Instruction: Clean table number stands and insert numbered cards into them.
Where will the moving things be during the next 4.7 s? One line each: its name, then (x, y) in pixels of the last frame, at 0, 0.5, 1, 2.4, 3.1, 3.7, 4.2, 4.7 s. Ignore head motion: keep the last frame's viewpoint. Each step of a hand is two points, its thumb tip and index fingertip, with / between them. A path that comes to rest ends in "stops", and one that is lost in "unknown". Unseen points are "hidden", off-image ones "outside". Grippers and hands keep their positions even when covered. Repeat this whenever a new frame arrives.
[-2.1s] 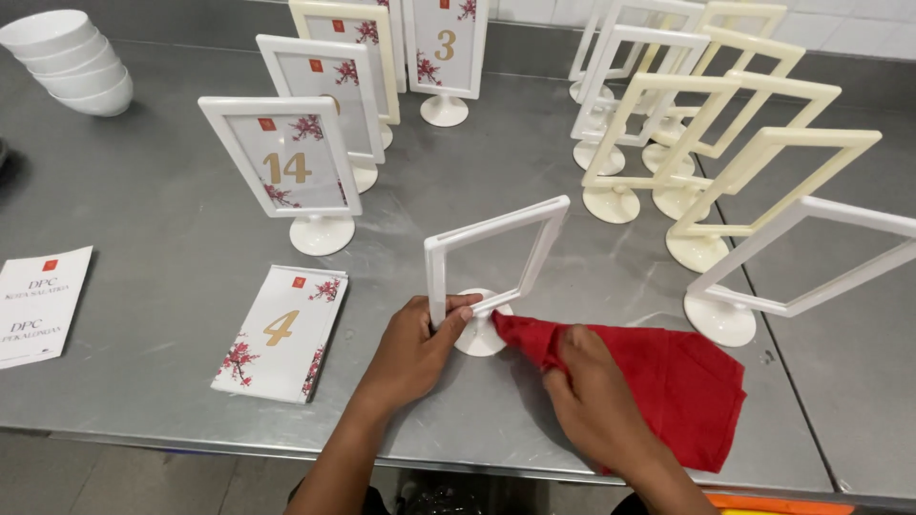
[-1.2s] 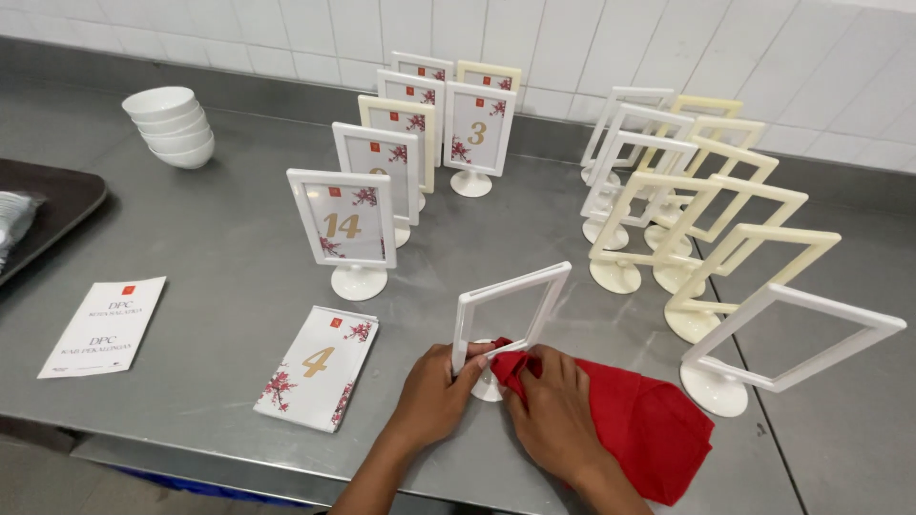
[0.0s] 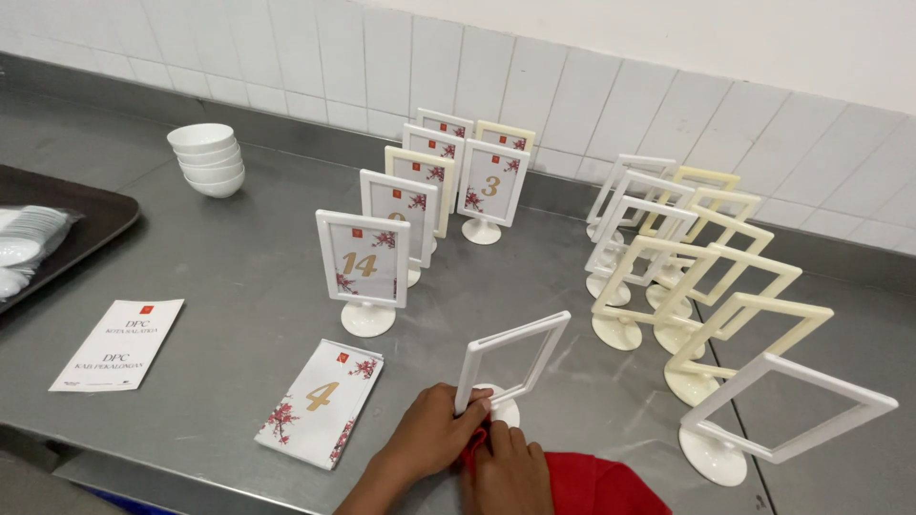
red cleaning cloth: (580, 484) (603, 484) (609, 463) (600, 461) (567, 474) (614, 455) (591, 485) (611, 457)
right hand: (467, 464)/(478, 432) (505, 475)/(517, 447) (512, 442)/(520, 427) (510, 462)/(525, 448) (465, 466)/(482, 438) (516, 426)/(523, 424) (501, 490)/(513, 469) (510, 425)/(513, 427)

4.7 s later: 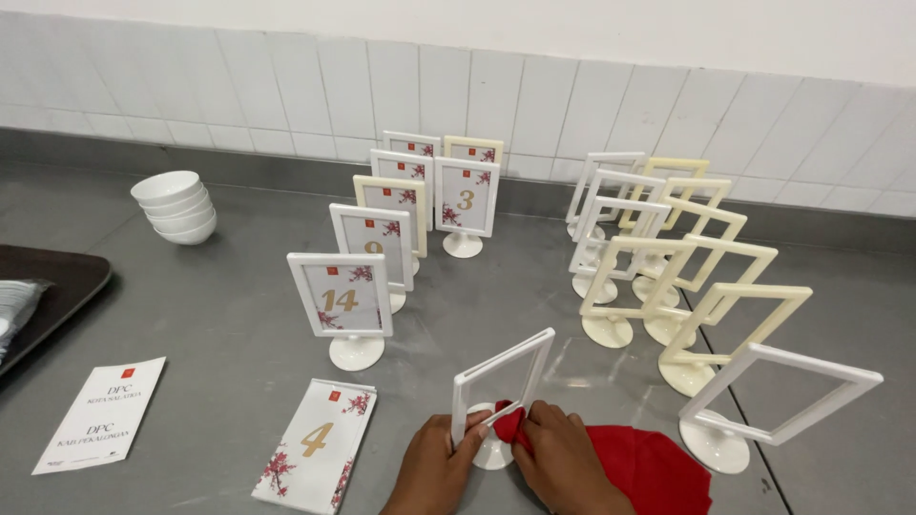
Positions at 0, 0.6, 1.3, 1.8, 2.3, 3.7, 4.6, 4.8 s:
red cleaning cloth: (618, 459) (575, 488) (630, 482) (614, 514) (618, 510) (603, 443) (575, 479) (603, 475)
left hand: (482, 424)/(488, 409) (482, 420)/(486, 416) (482, 425)/(491, 415) (474, 412)/(453, 414) (473, 388)/(450, 397) (488, 402)/(476, 417) (486, 389)/(482, 409) (484, 392)/(479, 412)
right hand: (515, 438)/(517, 439) (460, 479)/(473, 432) (516, 446)/(522, 446) (500, 500)/(501, 452) (512, 508)/(516, 484) (497, 421)/(501, 436) (483, 493)/(488, 471) (514, 482)/(518, 465)

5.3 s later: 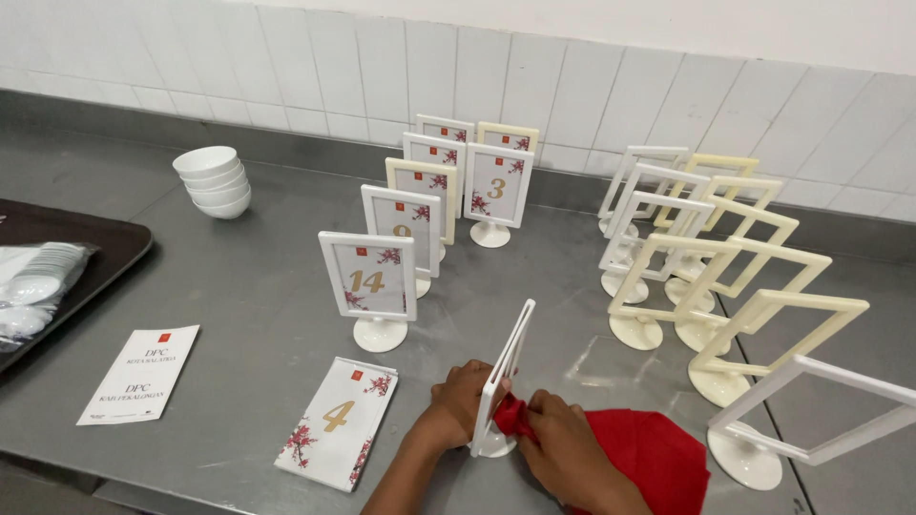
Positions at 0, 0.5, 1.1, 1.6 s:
red cleaning cloth: (621, 452) (618, 446) (624, 507) (624, 498)
right hand: (522, 435)/(519, 439) (519, 417)/(523, 431) (524, 482)/(531, 489) (510, 466)/(518, 470)

